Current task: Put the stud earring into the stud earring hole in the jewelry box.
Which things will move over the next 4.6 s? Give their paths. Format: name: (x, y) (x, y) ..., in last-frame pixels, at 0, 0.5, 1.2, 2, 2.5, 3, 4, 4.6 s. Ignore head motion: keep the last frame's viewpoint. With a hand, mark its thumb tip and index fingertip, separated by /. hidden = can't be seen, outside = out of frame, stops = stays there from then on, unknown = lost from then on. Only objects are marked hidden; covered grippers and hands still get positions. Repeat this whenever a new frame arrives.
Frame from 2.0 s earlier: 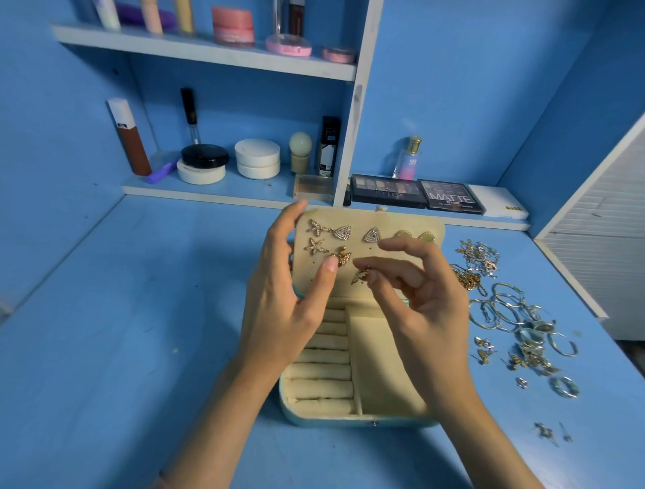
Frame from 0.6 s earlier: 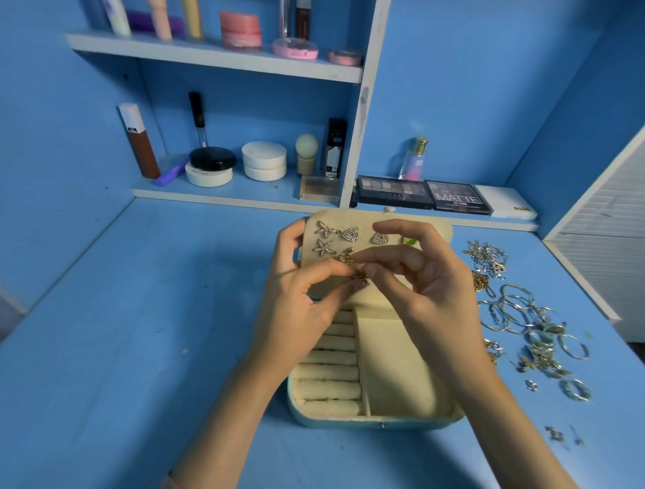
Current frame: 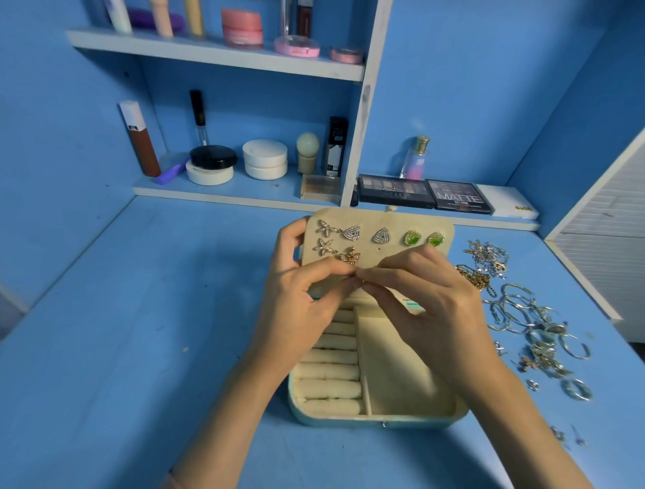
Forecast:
cream earring panel of jewelry box: (378, 256) (377, 257) (380, 262) (387, 271) (386, 279) stops
gold butterfly earring: (360, 279) (375, 271) (376, 262) (389, 277) (389, 287) stops
left hand: (364, 282)/(356, 272) (369, 277)/(329, 202) (355, 261)/(324, 213) (384, 265)/(328, 236) (384, 272)/(325, 248) stops
right hand: (367, 275)/(362, 265) (384, 269)/(383, 267) (385, 261)/(384, 259) (464, 289)/(435, 279) (496, 301)/(487, 298) (482, 309)/(476, 310) (478, 310)/(480, 314) (449, 289)/(447, 284)

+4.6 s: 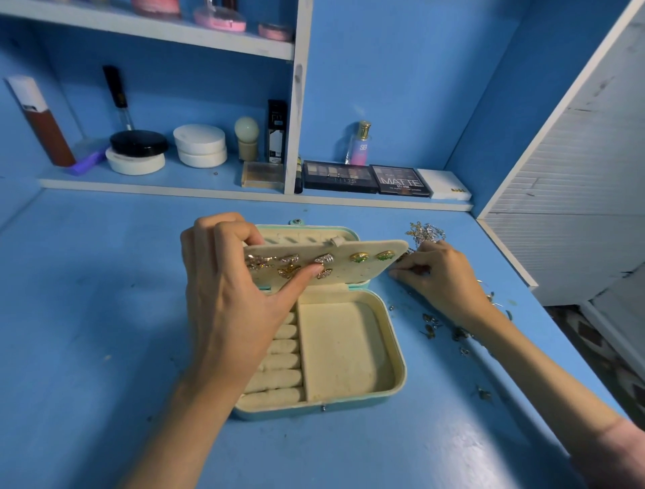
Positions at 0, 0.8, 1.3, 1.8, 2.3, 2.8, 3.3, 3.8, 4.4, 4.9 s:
cream earring panel of jewelry box: (321, 265) (321, 256) (315, 238) (312, 237) (311, 239) (314, 244) (307, 303) (315, 316) stops
gold butterfly earring: (324, 272) (324, 265) (317, 245) (319, 244) (315, 239) (318, 245) hidden hidden hidden hidden
left hand: (318, 259)/(256, 238) (319, 253)/(257, 226) (321, 231)/(265, 177) (314, 225)/(289, 153) (306, 253)/(317, 236) (302, 261)/(326, 247) (305, 297)/(319, 279) (303, 335)/(312, 305) (299, 333)/(309, 305) (299, 333)/(306, 305)
right hand: (391, 270)/(389, 266) (408, 217)/(405, 222) (341, 185)/(340, 189) (338, 184)/(334, 187) (341, 190)/(339, 193) (346, 205)/(353, 212) (367, 328)/(365, 330) (326, 304)/(329, 309) (323, 305)/(321, 309) (321, 304)/(317, 309)

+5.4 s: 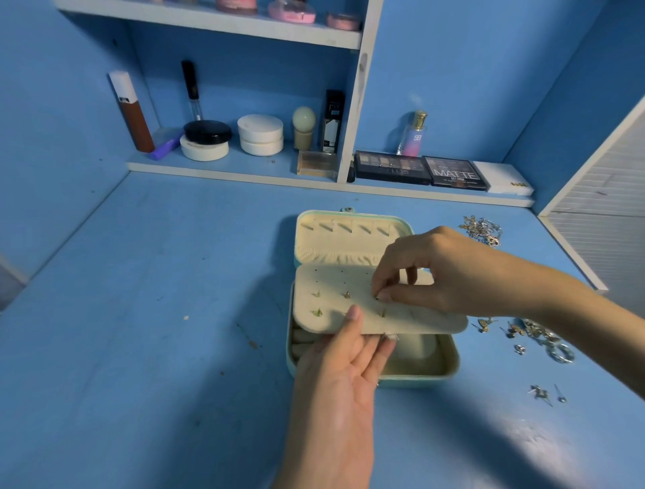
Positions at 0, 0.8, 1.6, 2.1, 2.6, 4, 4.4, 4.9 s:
cream earring panel of jewelry box: (374, 298) (374, 302) (375, 285) (378, 240) (370, 227) (365, 225) stops
gold butterfly earring: hidden hidden hidden (379, 244) (372, 228) stops
left hand: (360, 310)/(365, 286) (361, 317)/(363, 291) (407, 322)/(375, 288) (387, 275)/(381, 241) (313, 228)/(301, 197) (316, 238)/(317, 202) stops
right hand: (378, 297)/(371, 297) (376, 295)/(373, 305) (446, 256)/(421, 269) (446, 252)/(433, 251) (433, 234)/(422, 233) (481, 311)/(479, 312) (511, 337)/(512, 334) (516, 332)/(520, 337)

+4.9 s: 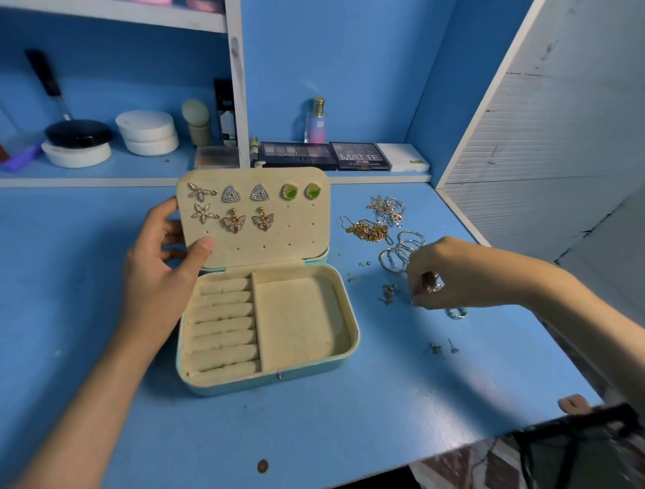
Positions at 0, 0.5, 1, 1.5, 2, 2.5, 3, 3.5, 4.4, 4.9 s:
small silver stud earring: (414, 305) (329, 264) (292, 228) (291, 228) (287, 219) (290, 212) stops
right hand: (414, 298)/(417, 302) (339, 267)/(328, 265) (281, 239)/(286, 231) (281, 239)/(276, 230) (284, 225)/(284, 220) (290, 214)/(286, 218) (292, 209)/(295, 213) (305, 214)/(296, 211) (380, 256)/(372, 256) (371, 276)/(364, 276)

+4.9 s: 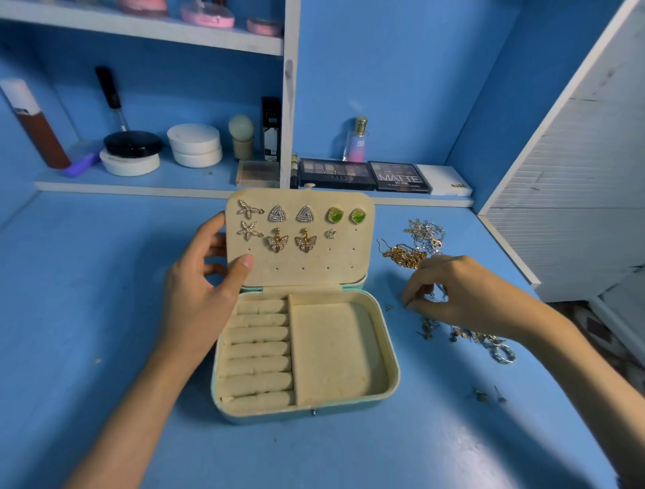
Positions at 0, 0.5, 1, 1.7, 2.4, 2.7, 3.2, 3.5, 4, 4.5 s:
left hand: (249, 257)/(239, 213) (249, 258)/(239, 213) (249, 259)/(239, 214) (249, 258)/(239, 214) (249, 258)/(239, 214) (249, 258)/(239, 213) (249, 257)/(239, 214) (249, 257)/(239, 213) (249, 255)/(238, 210) (233, 251)/(222, 204)
right hand: (410, 307)/(403, 306) (400, 315)/(399, 311) (395, 299)/(397, 303) (406, 317)/(399, 318) (405, 312)/(407, 316) (399, 307)/(404, 315) (401, 296)/(399, 302) (401, 310)/(397, 313) (391, 274)/(393, 277) (339, 194)/(338, 196)

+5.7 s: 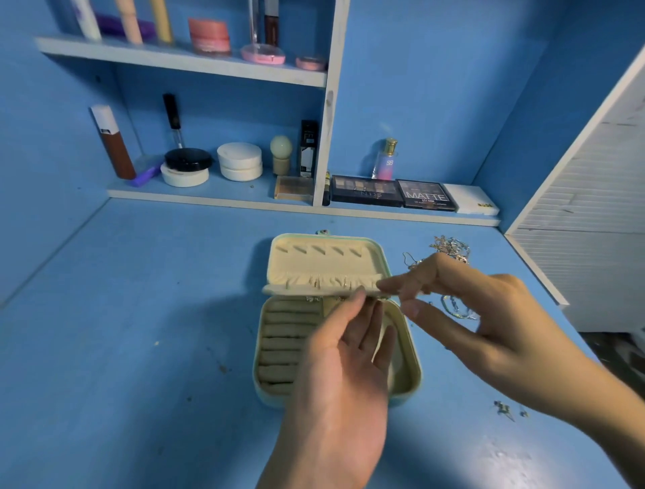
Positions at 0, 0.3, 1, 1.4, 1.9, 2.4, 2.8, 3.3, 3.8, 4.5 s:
cream earring panel of jewelry box: (335, 289) (340, 309) (337, 319) (337, 320) (337, 321) (337, 323) (338, 321) (344, 291) (341, 255) (335, 247)
left hand: (369, 298)/(368, 280) (359, 323)/(362, 298) (355, 344)/(361, 311) (356, 343)/(360, 310) (354, 347)/(359, 312) (352, 347)/(356, 311) (355, 344)/(360, 309) (399, 342)/(378, 295) (373, 287)/(370, 257) (286, 258)/(281, 224)
right hand: (404, 303)/(404, 307) (402, 278)/(406, 283) (376, 309)/(368, 312) (371, 313)/(365, 318) (374, 314)/(366, 321) (374, 318)/(365, 325) (372, 314)/(365, 320) (437, 281)/(395, 264) (408, 253)/(396, 219) (407, 251)/(394, 220)

